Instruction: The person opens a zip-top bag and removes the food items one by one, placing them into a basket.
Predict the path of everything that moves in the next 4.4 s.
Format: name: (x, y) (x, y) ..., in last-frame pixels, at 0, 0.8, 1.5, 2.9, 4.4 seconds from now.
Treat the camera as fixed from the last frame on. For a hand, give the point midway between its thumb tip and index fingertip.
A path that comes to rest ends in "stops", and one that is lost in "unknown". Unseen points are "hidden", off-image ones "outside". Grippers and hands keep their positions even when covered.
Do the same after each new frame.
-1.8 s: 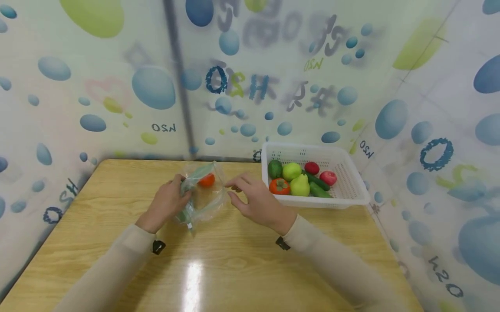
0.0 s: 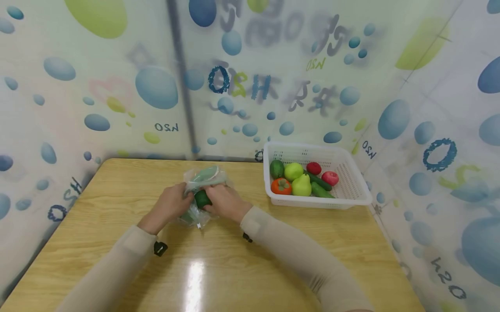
dark green avocado: (202, 198) (220, 194) (253, 180) (324, 173) (338, 191)
left hand: (186, 196) (184, 183) (187, 182) (190, 184) (197, 183)
right hand: (198, 199) (216, 196) (248, 182) (319, 172) (328, 179)

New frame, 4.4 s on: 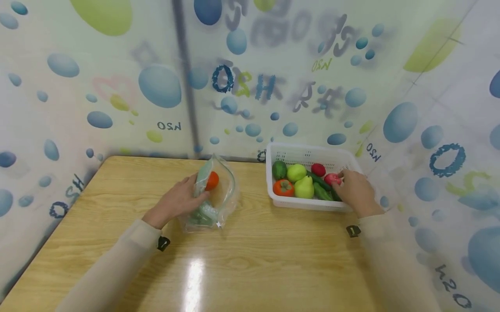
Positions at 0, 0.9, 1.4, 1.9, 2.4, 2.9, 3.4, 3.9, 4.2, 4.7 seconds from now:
clear zip-top bag: (212, 195) (212, 197) (208, 203) (209, 203) (209, 202) (208, 199) (208, 196) (208, 193) (205, 192) (202, 190)
orange persimmon: (211, 180) (211, 180) (214, 189) (215, 190) (217, 191) (218, 189) (229, 185) (248, 181) (265, 178) (299, 179)
left hand: (199, 183) (202, 189) (203, 190) (205, 192) (205, 192) (201, 187) (195, 184) (192, 183) (189, 181) (186, 180)
right hand: (332, 181) (229, 189) (212, 189) (207, 189) (210, 190) (210, 189) (221, 186) (240, 183) (257, 178) (290, 179)

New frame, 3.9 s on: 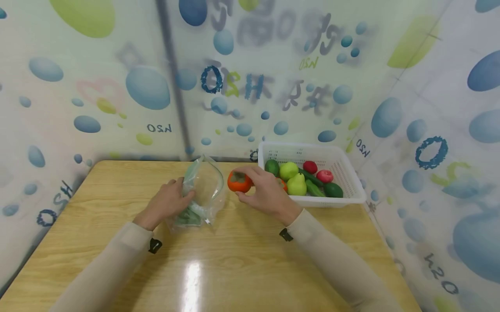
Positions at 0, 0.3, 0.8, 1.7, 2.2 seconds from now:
clear zip-top bag: (200, 194) (198, 193) (194, 192) (189, 192) (190, 192)
orange persimmon: (240, 180) (257, 177) (290, 177) (292, 189) (292, 190)
left hand: (184, 185) (181, 183) (178, 182) stops
right hand: (231, 183) (248, 177) (281, 177) (287, 189) (292, 185)

